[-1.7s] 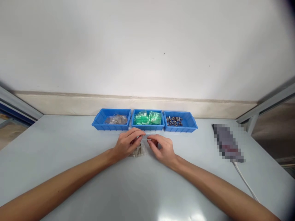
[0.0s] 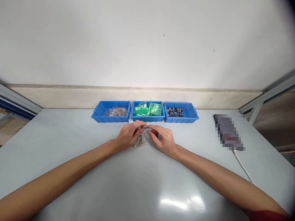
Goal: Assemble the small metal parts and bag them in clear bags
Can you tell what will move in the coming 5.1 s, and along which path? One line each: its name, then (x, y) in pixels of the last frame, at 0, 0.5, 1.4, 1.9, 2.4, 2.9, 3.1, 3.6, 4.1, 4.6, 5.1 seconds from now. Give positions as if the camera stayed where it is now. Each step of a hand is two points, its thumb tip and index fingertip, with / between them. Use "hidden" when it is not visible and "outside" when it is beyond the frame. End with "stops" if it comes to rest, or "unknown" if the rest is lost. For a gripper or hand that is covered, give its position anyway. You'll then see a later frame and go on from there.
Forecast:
small black and silver metal connector: (146, 127) (146, 129) (147, 128) (146, 127) (146, 126) (147, 131) (146, 129) (157, 118) (169, 109) hidden hidden
left hand: (142, 129)/(145, 125) (142, 131)/(146, 126) (144, 130)/(146, 127) (144, 130)/(146, 127) (141, 128)/(146, 124) (142, 130)/(147, 127) (143, 131)/(146, 126) (143, 128)/(144, 129) (136, 122)/(140, 123) (133, 120)/(137, 119) (137, 122)/(141, 122)
right hand: (151, 132)/(145, 128) (150, 132)/(146, 131) (151, 131)/(147, 130) (151, 131)/(148, 131) (152, 131)/(147, 126) (148, 133)/(144, 129) (149, 132)/(146, 128) (158, 119)/(158, 118) (172, 105)/(170, 107) (142, 146)/(146, 141) (148, 136)/(149, 139)

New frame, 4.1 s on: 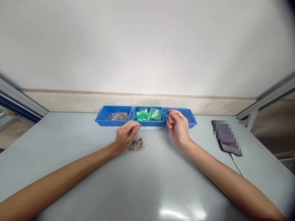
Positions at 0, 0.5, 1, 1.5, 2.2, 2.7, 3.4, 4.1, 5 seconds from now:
small metal sleeve: hidden hidden (146, 139) (147, 131) stops
left hand: (137, 127)/(140, 128) (134, 125)/(138, 124) (138, 127)/(142, 126) (144, 132)/(144, 134) (145, 135)/(144, 137) (144, 134)/(144, 136) stops
right hand: (171, 111)/(169, 113) (142, 151)/(146, 146) (149, 141)/(149, 144) (150, 134)/(149, 134) (149, 136)/(148, 138) (150, 135)/(149, 134) (150, 135)/(149, 137) stops

